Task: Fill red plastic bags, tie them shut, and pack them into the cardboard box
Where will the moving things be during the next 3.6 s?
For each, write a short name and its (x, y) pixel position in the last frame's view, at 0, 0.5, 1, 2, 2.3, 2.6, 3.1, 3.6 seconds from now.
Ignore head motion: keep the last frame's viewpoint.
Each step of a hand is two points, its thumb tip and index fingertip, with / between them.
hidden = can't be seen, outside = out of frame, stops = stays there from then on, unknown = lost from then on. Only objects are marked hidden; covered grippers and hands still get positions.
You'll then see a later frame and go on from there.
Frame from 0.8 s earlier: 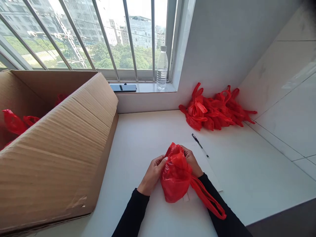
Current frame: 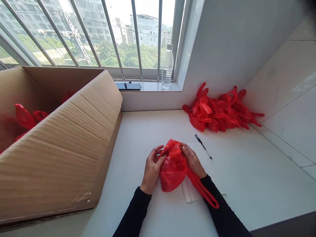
knotted red plastic bag: (173, 167) (174, 168) (175, 163) (173, 154) (171, 149) (175, 150) (173, 149) (177, 152)
left hand: (166, 154)/(165, 145) (171, 156)/(168, 147) (174, 159)/(169, 145) (168, 154)/(170, 147) (169, 155)/(168, 144) (174, 161)/(172, 144) (171, 160)/(168, 144) (162, 156)/(159, 145)
right hand: (182, 148)/(176, 145) (180, 150)/(175, 146) (179, 151)/(177, 145) (189, 145)/(180, 146) (177, 155)/(175, 147) (181, 151)/(179, 144) (179, 152)/(178, 143) (178, 157)/(177, 149)

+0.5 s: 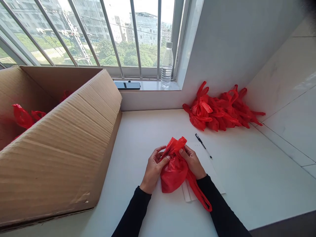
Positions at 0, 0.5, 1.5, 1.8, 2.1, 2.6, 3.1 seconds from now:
knotted red plastic bag: (174, 168) (175, 163) (173, 154) (171, 149) (175, 149) (173, 149) (177, 152)
left hand: (171, 155)/(167, 146) (174, 159)/(169, 144) (168, 154)/(170, 147) (168, 155)/(167, 144) (174, 161)/(172, 144) (171, 160)/(168, 143) (162, 156)/(159, 145)
right hand: (180, 149)/(175, 145) (178, 151)/(177, 145) (189, 145)/(180, 146) (177, 154)/(175, 146) (181, 151)/(179, 144) (179, 152)/(178, 142) (178, 156)/(177, 149)

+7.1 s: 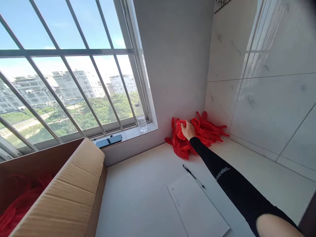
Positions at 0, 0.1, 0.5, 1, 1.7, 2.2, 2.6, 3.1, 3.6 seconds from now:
knotted red plastic bag: (181, 129) (179, 130) (153, 211) (164, 233) (167, 220) (162, 213) (160, 211) (162, 206) (160, 206)
right hand: (179, 122)/(181, 122) (178, 122)/(179, 122) (179, 177)/(170, 179) (168, 200)/(168, 198) (170, 197)/(170, 197) (170, 202)/(166, 194) (167, 207)/(165, 197) (170, 201)/(168, 190) (171, 201)/(167, 190)

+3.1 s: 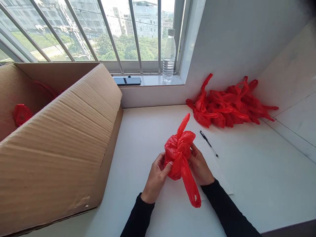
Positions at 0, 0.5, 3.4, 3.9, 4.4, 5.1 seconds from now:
knotted red plastic bag: (202, 117) (202, 117) (202, 117) (198, 110) (200, 120) (166, 156)
right hand: (183, 152)/(181, 143) (184, 152)/(180, 143) (180, 142)/(174, 144) (195, 111)/(200, 107) (203, 112)/(203, 112) (178, 141)/(175, 139)

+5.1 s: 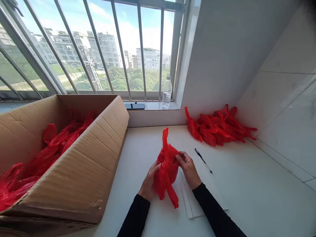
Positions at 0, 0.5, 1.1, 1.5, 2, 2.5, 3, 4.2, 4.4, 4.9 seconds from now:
left hand: (163, 162)/(166, 158) (167, 164)/(168, 159) (163, 161)/(166, 161) (167, 165)/(169, 161) (165, 163)/(170, 164) (164, 162)/(166, 156) (165, 164)/(164, 157) (162, 165)/(163, 155) stops
right hand: (176, 154)/(174, 153) (179, 156)/(176, 155) (175, 160)/(173, 157) (177, 158)/(176, 157) (180, 157)/(177, 153) (176, 159)/(175, 156) (173, 163)/(172, 163) (175, 160)/(172, 160) stops

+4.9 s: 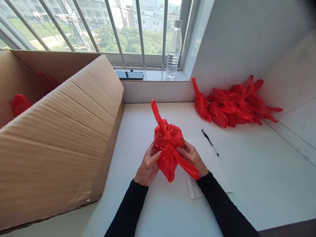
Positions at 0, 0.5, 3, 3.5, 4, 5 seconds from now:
knotted red plastic bag: (168, 147) (161, 145) (50, 110) hidden hidden hidden
knotted red plastic bag: (202, 107) (202, 107) (202, 107) (202, 107) (185, 113) (168, 158)
left hand: (164, 150)/(163, 138) (158, 146)/(156, 139) (78, 97)/(79, 95) unknown
right hand: (178, 148)/(173, 142) (170, 153)/(166, 147) unknown

